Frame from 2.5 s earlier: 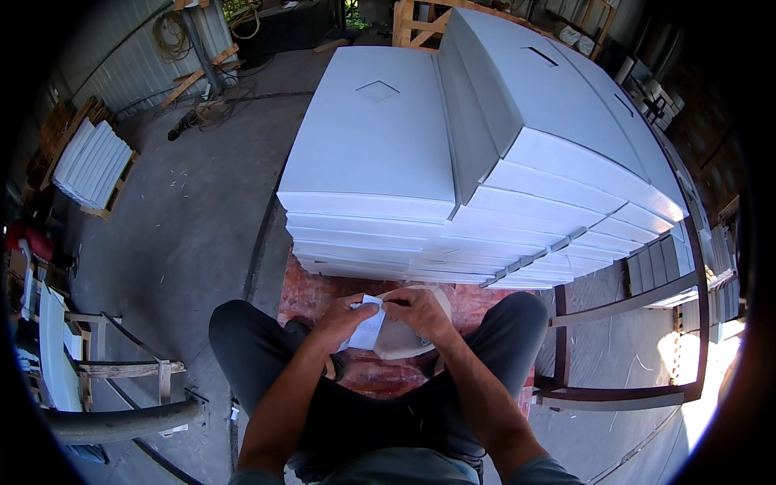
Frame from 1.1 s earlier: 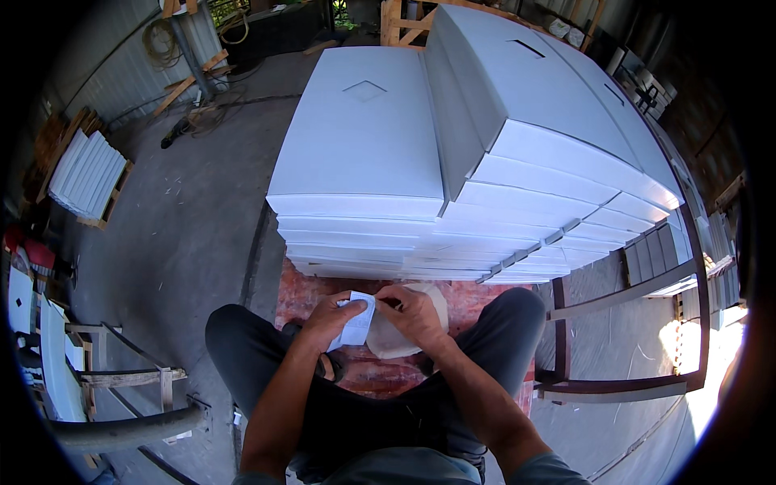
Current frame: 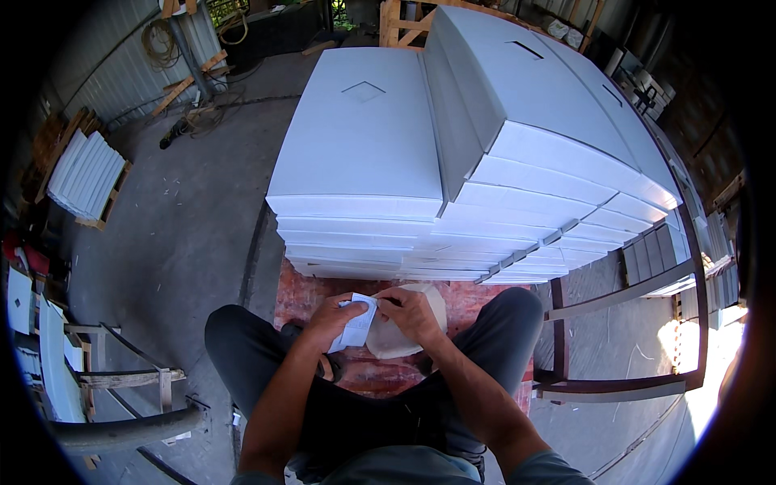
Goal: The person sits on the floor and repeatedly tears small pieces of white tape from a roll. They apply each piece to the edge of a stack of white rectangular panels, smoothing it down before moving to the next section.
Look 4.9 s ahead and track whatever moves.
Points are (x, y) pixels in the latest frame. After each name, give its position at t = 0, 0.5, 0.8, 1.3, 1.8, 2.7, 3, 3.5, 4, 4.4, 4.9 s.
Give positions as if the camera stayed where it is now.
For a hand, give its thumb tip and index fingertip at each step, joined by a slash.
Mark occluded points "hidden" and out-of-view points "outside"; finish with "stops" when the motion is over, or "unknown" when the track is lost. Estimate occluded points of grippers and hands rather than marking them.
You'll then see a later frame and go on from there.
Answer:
bunch of white labels: (338, 336) (340, 340) (343, 340) (347, 340) (353, 333) (368, 328) (364, 340) (347, 341) hidden hidden hidden
white printed adhesive label: (359, 320) (361, 322) (364, 320) (365, 317) (370, 322) (400, 281) (391, 286) (376, 285) (356, 280) (327, 240) (319, 212)
left hand: (364, 305)/(366, 303) (366, 304)/(370, 301) (370, 306)/(372, 303) (362, 299)/(368, 297) (365, 304)/(368, 301) (373, 295)/(377, 302) (379, 298)/(378, 302) (358, 301)/(358, 300) (331, 290)/(333, 289) (296, 242)/(293, 239) (284, 214)/(281, 211)
right hand: (380, 303)/(377, 298) (377, 302)/(382, 296) (382, 297)/(384, 291) (384, 294)/(382, 293) (384, 300)/(383, 299) (424, 273)/(430, 275) (409, 280)/(414, 279) (408, 280)/(405, 283) (381, 283)/(381, 283) (348, 246)/(351, 248) (334, 220)/(338, 223)

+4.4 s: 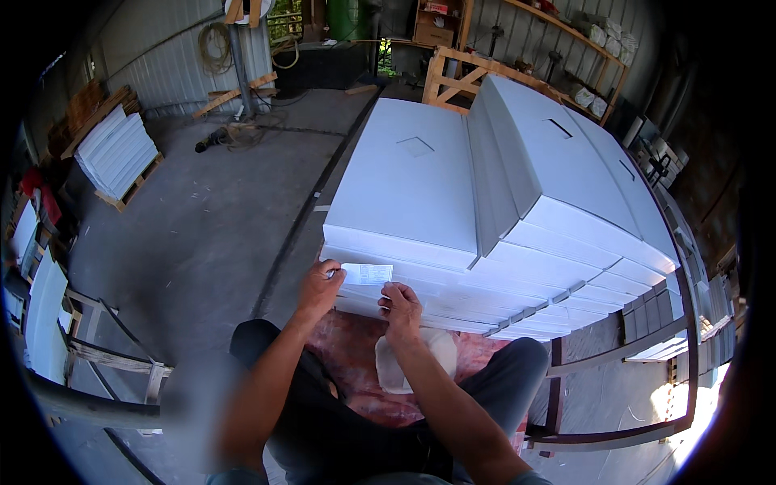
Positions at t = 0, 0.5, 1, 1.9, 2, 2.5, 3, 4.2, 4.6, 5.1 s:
white printed adhesive label: (366, 275) (363, 249) (364, 246) (355, 240) stops
left hand: (342, 271)/(338, 268) (336, 244)/(332, 240) (337, 240)/(335, 235) (324, 236)/(322, 233) (315, 234)/(313, 233) (300, 235)/(300, 234) (338, 258)/(341, 261) (397, 321)/(403, 340) (402, 321)/(409, 343) (402, 323)/(409, 345)
right hand: (389, 282)/(391, 285) (381, 258)/(383, 261) (381, 253)/(383, 256) (351, 241)/(350, 242) (337, 238)/(338, 236) (376, 246)/(373, 246) (390, 279)/(394, 265) (399, 351)/(399, 334) (400, 349)/(398, 340) (398, 349)/(396, 341)

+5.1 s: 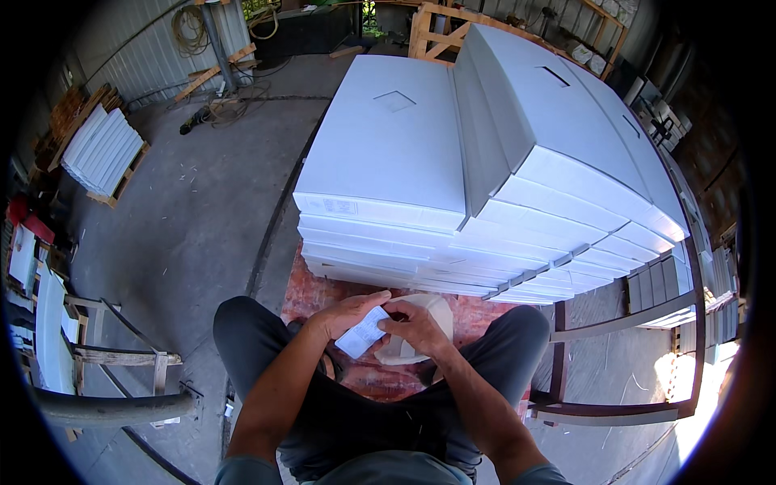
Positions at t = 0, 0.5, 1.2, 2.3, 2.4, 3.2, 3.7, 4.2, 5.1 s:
white printed adhesive label: hidden hidden (378, 314) (402, 294) (399, 297) (383, 309) stops
left hand: (385, 294)/(394, 317) (380, 284)/(394, 310) (382, 286)/(395, 314) (376, 279)/(387, 293) (376, 279)/(387, 292) (387, 293)/(390, 291) stops
right hand: (382, 323)/(380, 314) (386, 314)/(389, 305) (395, 307)/(393, 305) (425, 283)/(418, 288) (421, 285)/(415, 290) (414, 292)/(405, 291) (411, 292)/(404, 293) (411, 293)/(404, 294) (405, 296)/(400, 295)

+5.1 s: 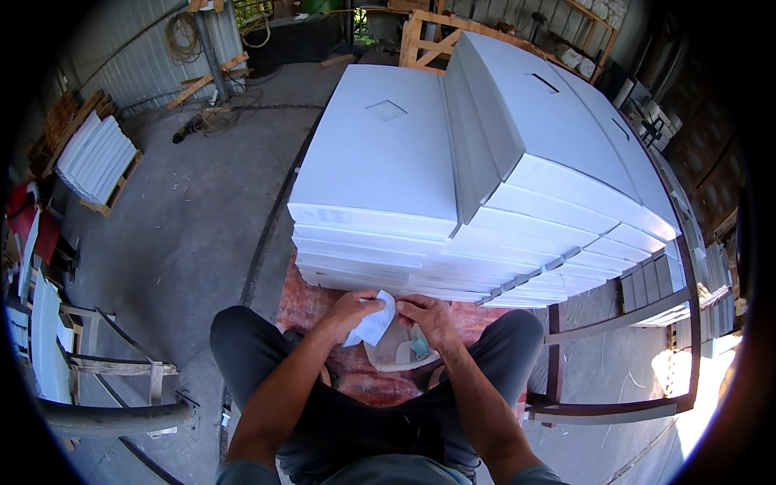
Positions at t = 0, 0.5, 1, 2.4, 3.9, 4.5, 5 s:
bunch of white labels: (353, 337) (353, 338) hidden (353, 335) (343, 342) (372, 335) (363, 347)
white printed adhesive label: (377, 319) (381, 320) (382, 323) (377, 319) (448, 275) (414, 300) (396, 297)
left hand: (382, 303)/(384, 301) (386, 307)/(390, 306) (390, 310)/(390, 310) (382, 307)/(384, 303) (361, 315)/(360, 316) (384, 302)/(386, 312) (380, 310)/(379, 314)
right hand: (400, 303)/(395, 302) (402, 306)/(401, 306) (402, 307)/(404, 303) (399, 304)/(402, 304) (466, 276)/(467, 279) (429, 293)/(436, 293) (425, 292)/(425, 293)

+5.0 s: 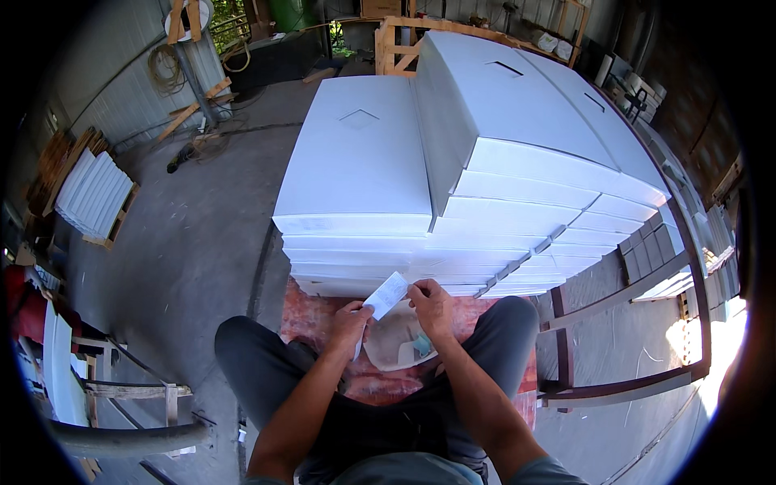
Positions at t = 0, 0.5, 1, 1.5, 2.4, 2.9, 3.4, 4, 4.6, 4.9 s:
white printed adhesive label: (386, 295) (340, 276) (316, 255) (315, 250) (317, 246) hidden hidden (314, 243) stops
left hand: (371, 308)/(372, 313) (325, 281)/(325, 280) (302, 257)/(300, 253) (301, 253)/(298, 250) (304, 247)/(303, 243) (284, 252)/(279, 250) (291, 252)/(289, 251) (366, 300)/(379, 315) stops
right hand: (412, 287)/(413, 288) (367, 278)/(370, 278) (344, 260)/(347, 262) (339, 260)/(345, 261) (337, 248)/(339, 257) (282, 246)/(282, 243) (343, 247)/(343, 245) (370, 329)/(373, 309) (371, 323)/(374, 317) (376, 316)/(377, 317)

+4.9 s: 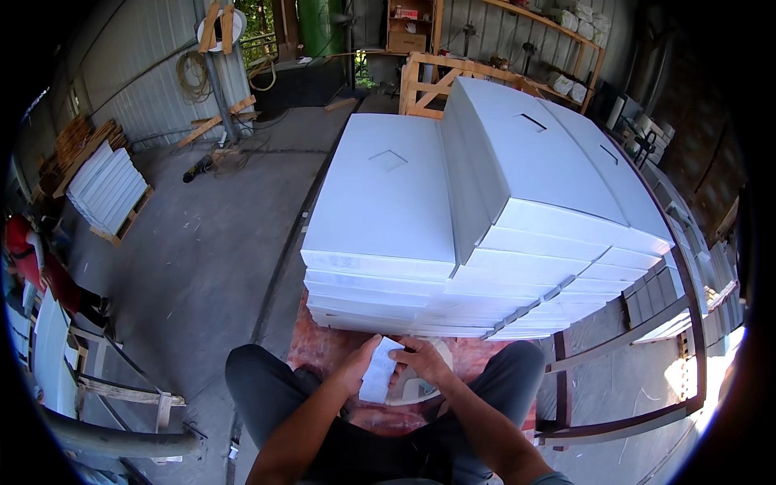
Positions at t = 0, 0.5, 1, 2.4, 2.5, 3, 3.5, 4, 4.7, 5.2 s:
bunch of white labels: (380, 371) (377, 378) (373, 369) (365, 381) (365, 381) (365, 380) (365, 381) (364, 382) hidden hidden
left hand: (377, 337)/(398, 357) (379, 336)/(398, 353) (370, 331)/(385, 342) (390, 343)/(392, 341) (391, 344)/(393, 343) (390, 344)/(395, 345) (393, 349)/(395, 349) (385, 343)/(390, 343) (396, 345)/(402, 344) (402, 345)/(408, 344)
right hand: (392, 354)/(392, 355) (405, 339)/(400, 342) (410, 335)/(405, 341) (404, 341)/(399, 341) (403, 341)/(399, 342) (404, 344)/(399, 345) (402, 348)/(404, 344) (405, 345)/(403, 339) (410, 341)/(408, 343) (410, 338)/(409, 343)

